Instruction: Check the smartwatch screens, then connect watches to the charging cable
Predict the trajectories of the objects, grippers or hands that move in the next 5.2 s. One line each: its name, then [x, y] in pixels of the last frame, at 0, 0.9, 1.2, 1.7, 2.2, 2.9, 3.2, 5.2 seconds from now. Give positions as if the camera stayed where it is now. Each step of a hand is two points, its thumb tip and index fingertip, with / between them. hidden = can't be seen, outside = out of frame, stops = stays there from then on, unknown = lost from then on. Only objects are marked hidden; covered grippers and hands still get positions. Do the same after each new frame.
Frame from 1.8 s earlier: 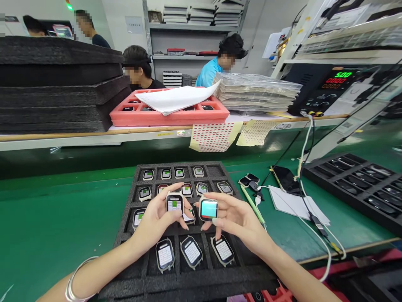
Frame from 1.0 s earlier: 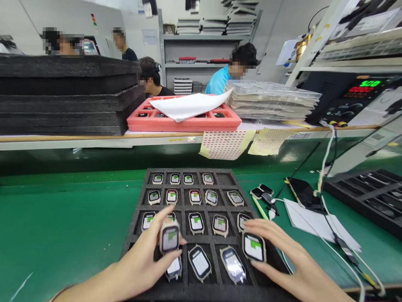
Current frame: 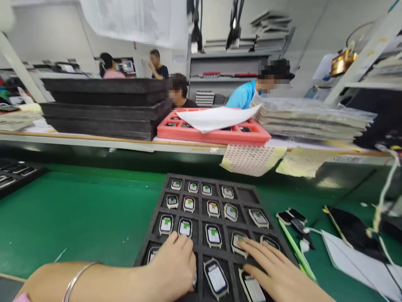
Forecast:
silver smartwatch: [188, 273] [223, 218] [218, 226] [221, 228] [227, 234] [227, 233] [227, 233] hidden
silver smartwatch: hidden [243, 230] [243, 230] [246, 241] [251, 248] [245, 245] [251, 249] hidden
left hand: [196, 283]/[189, 258] [217, 231]/[218, 213] [208, 226]/[216, 216] [216, 226]/[221, 219] [215, 236]/[221, 219] [215, 240]/[219, 217] [215, 243]/[220, 220] unknown

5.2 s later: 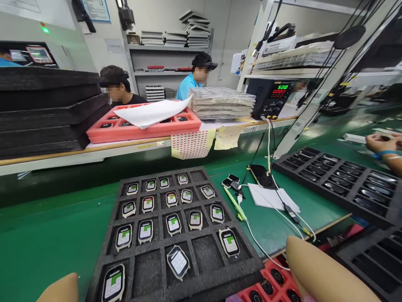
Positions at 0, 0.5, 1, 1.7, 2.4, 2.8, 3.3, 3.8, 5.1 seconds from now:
silver smartwatch: hidden hidden [103, 218] [157, 213] [156, 213] stops
silver smartwatch: hidden [212, 199] [188, 201] [189, 207] [189, 208] [188, 209] [192, 212] [187, 212] [188, 213]

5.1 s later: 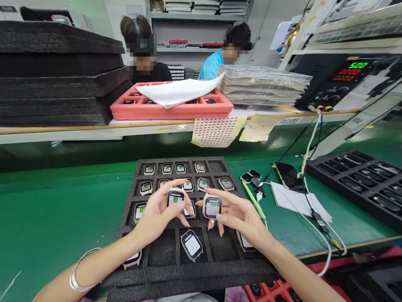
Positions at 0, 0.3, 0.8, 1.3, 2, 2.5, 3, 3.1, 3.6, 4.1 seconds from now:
silver smartwatch: [176, 200] [179, 200] [180, 203] [180, 203] [181, 202] [180, 202] [179, 204] [179, 204] [166, 225] [162, 242]
silver smartwatch: [212, 206] [213, 207] [215, 206] [213, 206] [213, 207] [212, 205] [216, 232] [219, 238] [220, 241] [220, 246]
silver smartwatch: [192, 244] [192, 244] [192, 244] [192, 244] [192, 244] [192, 244] [192, 244] [192, 244] [189, 246] [200, 209]
left hand: [187, 200]/[188, 179] [190, 213]/[189, 178] [191, 214]/[189, 179] [192, 216]/[190, 180] [195, 214]/[190, 179] [194, 217]/[188, 179] [193, 220]/[187, 180] [193, 220]/[187, 181] [174, 239]/[175, 210] [179, 244]/[178, 196]
right hand: [216, 214]/[206, 188] [216, 211]/[206, 188] [216, 207]/[208, 188] [217, 213]/[207, 187] [215, 219]/[206, 187] [213, 218]/[206, 184] [223, 246]/[207, 220] [228, 249]/[208, 222] [196, 254]/[181, 233] [196, 226]/[196, 195]

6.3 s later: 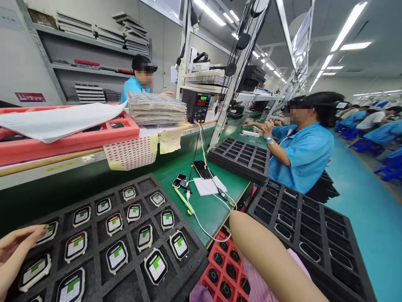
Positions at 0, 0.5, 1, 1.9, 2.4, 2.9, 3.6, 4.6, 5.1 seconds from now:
silver smartwatch: hidden hidden [170, 198] [135, 228] [141, 234] [148, 222] [140, 231] outside outside

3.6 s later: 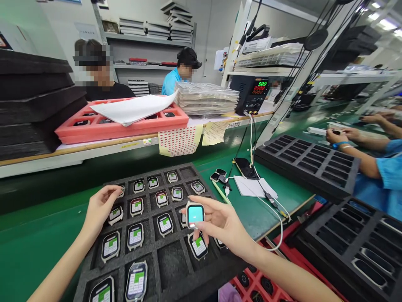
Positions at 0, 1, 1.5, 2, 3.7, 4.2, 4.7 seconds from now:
silver smartwatch: [219, 242] [219, 242] [219, 242] [105, 253] hidden hidden hidden
silver smartwatch: [136, 281] [136, 281] outside outside hidden hidden hidden
silver smartwatch: [198, 246] [198, 246] [198, 246] [47, 293] hidden hidden hidden
silver smartwatch: [195, 215] [169, 270] [169, 270] outside hidden hidden hidden
black foam watch tray: [163, 232] [163, 232] [163, 232] outside hidden hidden hidden
white charging cable with black dock: [278, 221] [278, 221] [278, 221] hidden [262, 243] [262, 239] [262, 228]
right hand: [198, 225]/[189, 196] [210, 215]/[205, 192] [217, 215]/[207, 211] [79, 232]/[96, 211] [231, 193]/[231, 194] [231, 180]/[231, 175] [243, 157]/[246, 161]

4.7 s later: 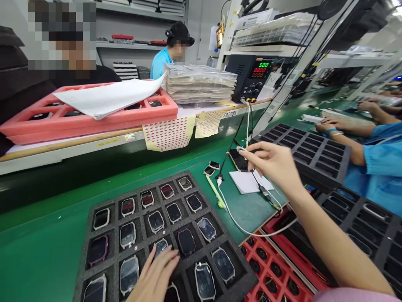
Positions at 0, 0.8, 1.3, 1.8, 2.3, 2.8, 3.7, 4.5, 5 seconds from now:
white charging cable with black dock: [258, 235] [135, 270] [125, 266] [122, 267] [115, 268] [116, 268] [118, 268] [126, 265] [127, 287]
silver smartwatch with dark screen: [101, 218] [94, 213] [101, 205] [96, 235] [93, 242] [92, 245] [92, 244] [98, 211] [98, 211]
silver smartwatch with dark screen: [128, 206] [128, 206] [128, 206] [128, 206] [128, 206] [128, 206] [128, 206] [125, 198] [128, 199]
left hand: outside/[179, 251] [82, 230]/[100, 230] [91, 245]/[98, 235] [96, 241]/[104, 235] [87, 243]/[97, 244] [87, 245]/[98, 244] [84, 252]/[95, 253] [93, 245]/[104, 241] [109, 251]/[117, 243]
right hand: [239, 152]/[242, 156] [100, 211]/[94, 212] [97, 211]/[96, 204] [96, 242]/[83, 236] [94, 248]/[78, 240] [89, 260]/[76, 239] [85, 260]/[66, 243] [108, 212]/[103, 204] [119, 205]/[117, 197]

